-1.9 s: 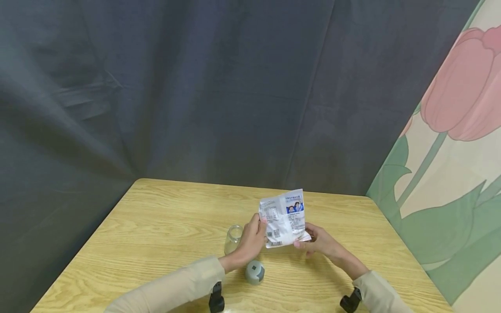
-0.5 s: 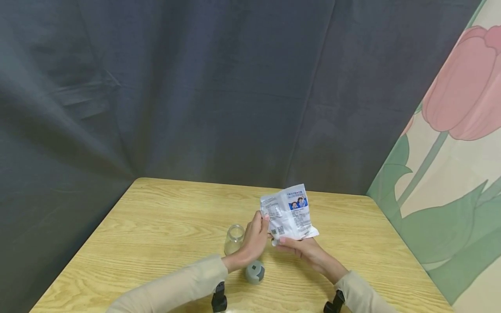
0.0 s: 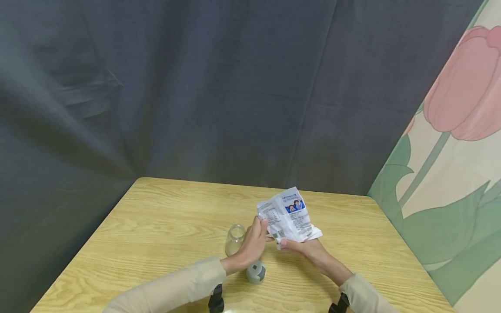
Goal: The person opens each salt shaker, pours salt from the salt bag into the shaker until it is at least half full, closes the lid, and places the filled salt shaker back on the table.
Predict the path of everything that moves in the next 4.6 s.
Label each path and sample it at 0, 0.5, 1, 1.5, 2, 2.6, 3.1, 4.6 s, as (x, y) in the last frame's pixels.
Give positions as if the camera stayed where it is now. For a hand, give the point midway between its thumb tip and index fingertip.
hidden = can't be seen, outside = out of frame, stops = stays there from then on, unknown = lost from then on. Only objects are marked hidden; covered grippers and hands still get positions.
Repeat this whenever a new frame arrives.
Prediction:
white salt bag: (287, 217) (285, 217) (283, 217) (280, 217) (277, 217) (274, 217) (272, 217) (269, 217)
left hand: (274, 218) (275, 223) (274, 228) (274, 232) stops

